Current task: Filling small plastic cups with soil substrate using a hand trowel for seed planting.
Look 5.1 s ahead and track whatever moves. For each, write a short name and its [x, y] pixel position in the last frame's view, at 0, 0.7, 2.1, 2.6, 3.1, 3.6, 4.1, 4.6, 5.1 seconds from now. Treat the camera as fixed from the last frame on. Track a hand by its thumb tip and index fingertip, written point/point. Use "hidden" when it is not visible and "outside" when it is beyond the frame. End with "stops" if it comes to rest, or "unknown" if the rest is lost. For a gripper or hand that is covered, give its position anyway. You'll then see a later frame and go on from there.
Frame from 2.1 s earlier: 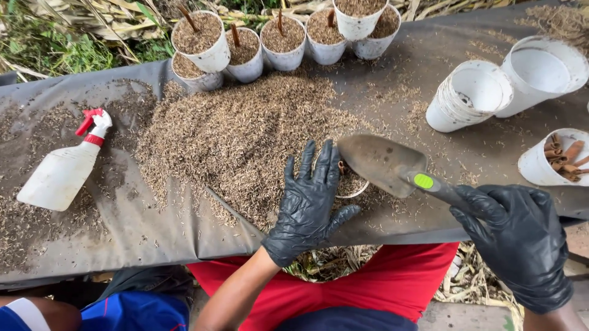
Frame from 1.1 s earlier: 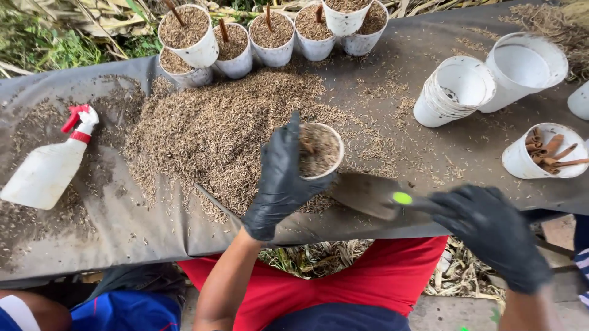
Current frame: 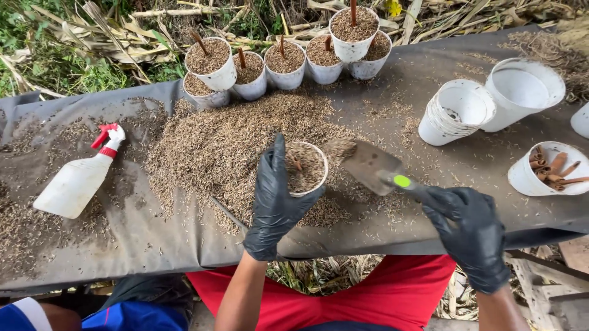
hand trowel with gray and green handle: [391, 177] [411, 183] [419, 195] [409, 177] [402, 166] [395, 177] [406, 173] [399, 180] [409, 176]
white plastic cup with soil and a cutting: [302, 170] [342, 167] [334, 168] [338, 167] [341, 169] [331, 178] [325, 165] stops
left hand: [327, 185]/[276, 137] [357, 190]/[319, 142] [354, 202]/[320, 145] [357, 200]/[319, 143] [347, 200]/[316, 151] [345, 203]/[327, 151] [346, 205]/[332, 155] stops
right hand: [424, 205]/[430, 187] [461, 208]/[446, 192] [482, 228]/[467, 212] [467, 203]/[456, 192] [453, 193]/[449, 180] [446, 200]/[439, 183] [457, 198]/[446, 185] [454, 202]/[451, 188] [456, 207]/[476, 198]

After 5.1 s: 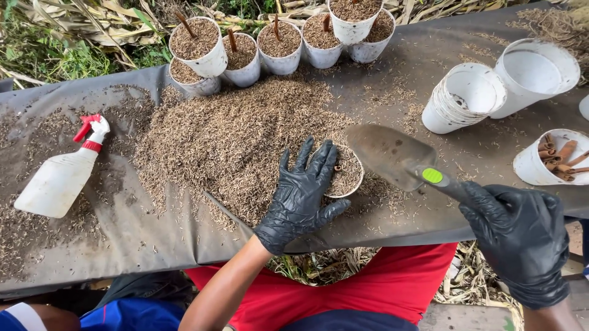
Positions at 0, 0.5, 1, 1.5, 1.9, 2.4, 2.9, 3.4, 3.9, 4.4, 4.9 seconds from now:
hand trowel with gray and green handle: [416, 168] [415, 171] [407, 176] [406, 180] [397, 182] [393, 169] [425, 161] [407, 164] [411, 166] stops
left hand: [350, 201]/[337, 148] [349, 201]/[331, 147] [338, 200]/[321, 153] [346, 219]/[332, 184] [355, 220]/[350, 183] [360, 219]/[356, 178] [345, 212]/[326, 170] [354, 203]/[343, 143] [347, 198]/[330, 137] [345, 205]/[331, 149] [345, 210]/[337, 146]
right hand: [465, 201]/[488, 191] [468, 202]/[472, 182] [464, 202]/[453, 186] [463, 209]/[456, 193] [450, 214]/[458, 198] [448, 194]/[445, 178] [469, 191]/[470, 178] [438, 192]/[446, 177] [390, 210]/[387, 162] [346, 191]/[346, 139] [342, 208]/[340, 147]

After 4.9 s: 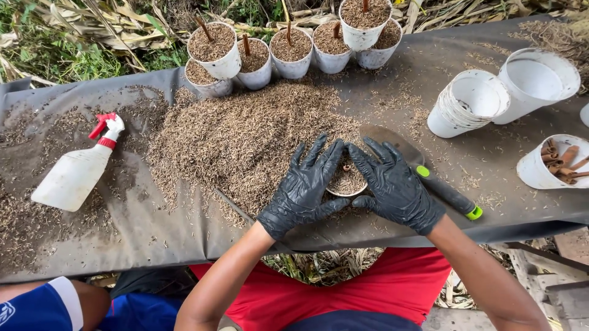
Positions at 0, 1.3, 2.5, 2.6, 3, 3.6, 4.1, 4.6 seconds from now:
left hand: [351, 210]/[345, 146] [342, 210]/[337, 158] [342, 200]/[336, 154] [342, 201]/[336, 153] [343, 207]/[343, 152] [348, 209]/[343, 156] [342, 193]/[345, 156] [341, 188]/[333, 152]
right hand: [348, 207]/[348, 148] [348, 213]/[350, 158] [346, 207]/[345, 151] [346, 209]/[345, 149] [351, 223]/[351, 166] [351, 220]/[353, 173] [352, 194]/[357, 158] [354, 202]/[358, 164]

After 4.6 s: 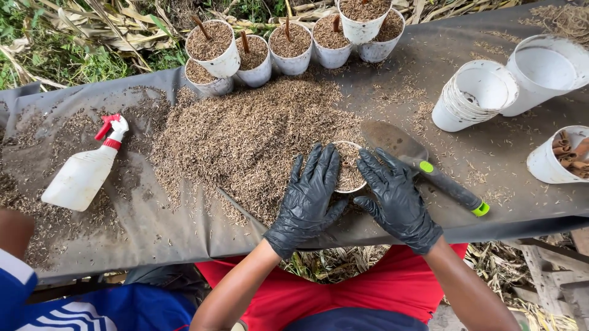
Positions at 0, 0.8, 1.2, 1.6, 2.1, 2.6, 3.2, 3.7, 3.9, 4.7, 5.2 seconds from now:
white plastic cup with soil and a cutting: [347, 167] [345, 168] [343, 167] [343, 168] [343, 168] [344, 167] [344, 161] [319, 116] [310, 62] [312, 27] [311, 26]
left hand: [340, 186]/[331, 150] [346, 197]/[317, 147] [331, 184]/[313, 145] [317, 183]/[312, 182] [329, 189]/[308, 148] [334, 199]/[319, 152] [348, 196]/[312, 133] [320, 145]/[276, 95] [310, 86]/[271, 44] [307, 43]/[274, 20] [311, 49]/[282, 20]
right hand: [354, 200]/[358, 162] [354, 194]/[368, 150] [356, 197]/[365, 157] [355, 197]/[367, 155] [355, 193]/[367, 153] [350, 197]/[366, 155] [349, 190]/[374, 131] [323, 142]/[349, 82] [309, 85]/[333, 41] [322, 63]/[344, 17] [312, 67]/[339, 18]

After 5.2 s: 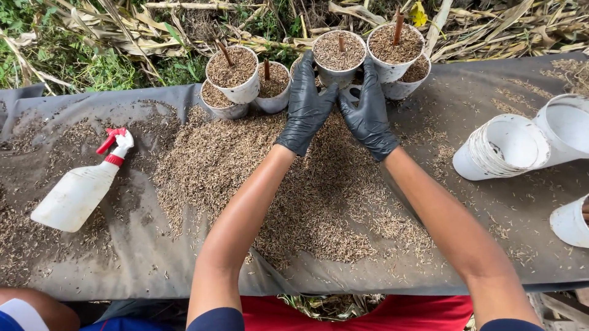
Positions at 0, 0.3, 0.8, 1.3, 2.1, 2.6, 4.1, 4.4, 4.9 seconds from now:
left hand: [336, 80]/[309, 49] [340, 85]/[310, 50] [337, 85]/[312, 49] [328, 85]/[310, 52] [329, 87]/[309, 50] [335, 96]/[312, 53] [330, 82]/[322, 61] stops
right hand: [334, 98]/[369, 54] [333, 96]/[370, 55] [324, 108]/[366, 56] [333, 109]/[364, 60] [328, 96]/[359, 54] [332, 104]/[357, 54] [387, 60]/[425, 16] [372, 65]/[412, 16] [367, 61]/[413, 12]

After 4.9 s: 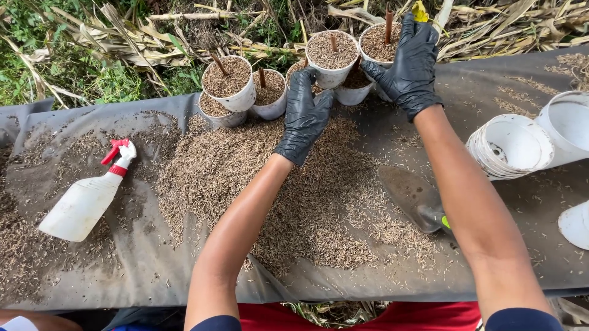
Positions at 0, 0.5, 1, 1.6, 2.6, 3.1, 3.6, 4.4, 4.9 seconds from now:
left hand: [326, 89]/[317, 69] [326, 90]/[317, 65] [328, 89]/[318, 54] [306, 85]/[292, 54] [251, 73]/[195, 34] [256, 75]/[201, 36] [256, 76]/[201, 38] [241, 101]/[172, 56] [221, 240]/[154, 186]
right hand: [367, 63]/[411, 13] [360, 65]/[410, 16] [362, 65]/[408, 18] [361, 67]/[412, 16] [408, 164]/[437, 94] [421, 184]/[448, 117] [524, 162]/[579, 103] [494, 156]/[514, 107] [504, 170]/[500, 111]

